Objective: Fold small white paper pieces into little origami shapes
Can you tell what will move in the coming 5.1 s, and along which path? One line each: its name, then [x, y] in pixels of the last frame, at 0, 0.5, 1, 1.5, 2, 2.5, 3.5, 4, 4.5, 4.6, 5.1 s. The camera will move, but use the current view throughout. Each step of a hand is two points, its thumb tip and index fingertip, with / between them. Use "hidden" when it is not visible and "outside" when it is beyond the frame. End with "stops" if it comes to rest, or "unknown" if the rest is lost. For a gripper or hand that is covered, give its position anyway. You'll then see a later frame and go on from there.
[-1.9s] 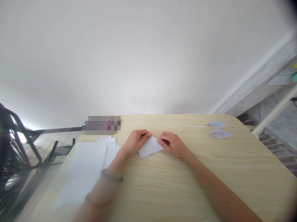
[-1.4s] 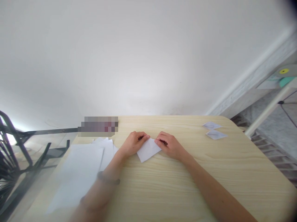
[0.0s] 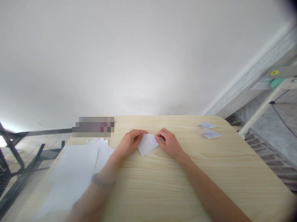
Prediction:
folded white origami paper: [148, 144] [152, 143] [154, 139] [153, 136] [154, 135] [154, 134] stops
left hand: [142, 136]/[148, 133] [142, 141]/[152, 137] [143, 140]/[151, 136] [145, 141]/[152, 136] [150, 145]/[153, 138] [148, 141]/[151, 139] [147, 143]/[155, 138] stops
right hand: [157, 136]/[157, 140] [160, 134]/[160, 135] [156, 148]/[156, 135] [157, 148]/[154, 139] [160, 139]/[157, 139] [159, 137]/[160, 140] [162, 135]/[162, 138] [159, 138]/[162, 139] [160, 137]/[162, 140] stops

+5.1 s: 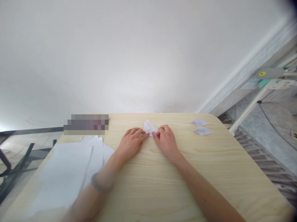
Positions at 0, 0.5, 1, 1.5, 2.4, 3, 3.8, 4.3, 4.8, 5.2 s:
folded white origami paper: [150, 129] [150, 129] [151, 129] [150, 130] [148, 134] [147, 136] stops
left hand: [142, 140]/[151, 134] [142, 140]/[151, 135] [142, 140]/[150, 135] [142, 141]/[149, 139] [143, 138]/[143, 128] [142, 138]/[143, 131] [143, 138]/[146, 134] [143, 137]/[142, 138] [142, 137]/[142, 136] [140, 135]/[141, 131]
right hand: [154, 133]/[157, 136] [154, 135]/[157, 132] [158, 136]/[158, 131] [160, 134]/[157, 128] [153, 136]/[154, 127] [152, 137]/[151, 130] [151, 137]/[148, 134] [154, 135]/[154, 138] [155, 138]/[149, 136] [157, 136]/[154, 136]

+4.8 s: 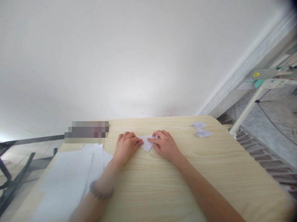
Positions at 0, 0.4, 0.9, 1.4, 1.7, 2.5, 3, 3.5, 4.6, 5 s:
left hand: [142, 142]/[142, 141] [140, 141]/[140, 137] [142, 143]/[142, 138] [143, 147]/[144, 142] [142, 144]/[143, 143] [144, 142]/[140, 130] [143, 143]/[144, 140] [143, 141]/[145, 143] [143, 138]/[144, 139] [140, 140]/[143, 138]
right hand: [155, 142]/[149, 141] [157, 141]/[154, 141] [154, 145]/[154, 141] [153, 150]/[155, 145] [153, 147]/[153, 139] [152, 144]/[153, 150] [158, 137]/[159, 149] [156, 139]/[159, 150] [157, 138]/[158, 142] [158, 140]/[156, 140]

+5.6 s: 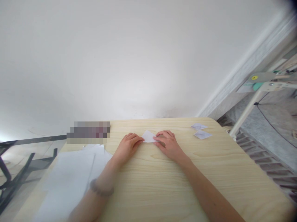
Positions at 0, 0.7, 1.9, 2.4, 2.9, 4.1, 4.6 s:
folded white origami paper: [148, 138] [149, 139] [151, 139] [149, 139] [148, 140] [148, 142] [149, 144]
left hand: [142, 142]/[145, 142] [144, 142]/[146, 140] [144, 145]/[149, 142] [144, 143]/[147, 141] [146, 145]/[148, 144] [144, 144]/[147, 143] [147, 147]/[149, 146]
right hand: [156, 143]/[154, 140] [156, 139]/[152, 136] [159, 138]/[155, 137] [154, 144]/[150, 140] [152, 145]/[148, 143] [156, 143]/[152, 142] [152, 146]/[151, 146]

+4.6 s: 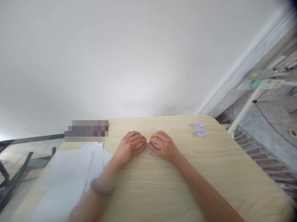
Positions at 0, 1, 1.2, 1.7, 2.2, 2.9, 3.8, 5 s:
folded white origami paper: [148, 142] [148, 140] [148, 140] [149, 136] [147, 141] [147, 138] stops
left hand: [145, 145]/[148, 144] [142, 141]/[144, 141] [144, 143]/[145, 143] [139, 140]/[142, 139] [143, 143]/[146, 137] [142, 140]/[143, 139] [143, 141]/[143, 139] [145, 142]/[144, 140]
right hand: [151, 144]/[150, 144] [154, 142]/[158, 141] [152, 144]/[151, 139] [159, 138]/[157, 138] [153, 145]/[153, 142] [155, 140]/[154, 138] [156, 138]/[154, 137] [154, 139]/[151, 140]

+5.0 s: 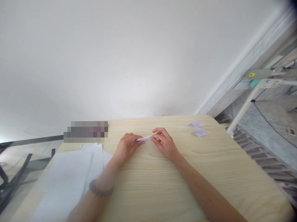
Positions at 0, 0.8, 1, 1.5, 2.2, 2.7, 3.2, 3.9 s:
folded white origami paper: [145, 139] [146, 141] [146, 140] [147, 141] [147, 137] [140, 148] [136, 152] [138, 153]
left hand: [144, 142]/[143, 141] [145, 143]/[145, 142] [145, 143]/[145, 142] [145, 144]/[145, 143] [141, 140]/[144, 133] [145, 143]/[146, 142] [144, 143]/[144, 147] [146, 145]/[147, 148]
right hand: [153, 139]/[150, 140] [151, 143]/[150, 141] [151, 143]/[151, 140] [151, 142]/[149, 142] [154, 139]/[153, 134] [152, 143]/[150, 143] [150, 148]/[146, 148] [150, 147]/[153, 154]

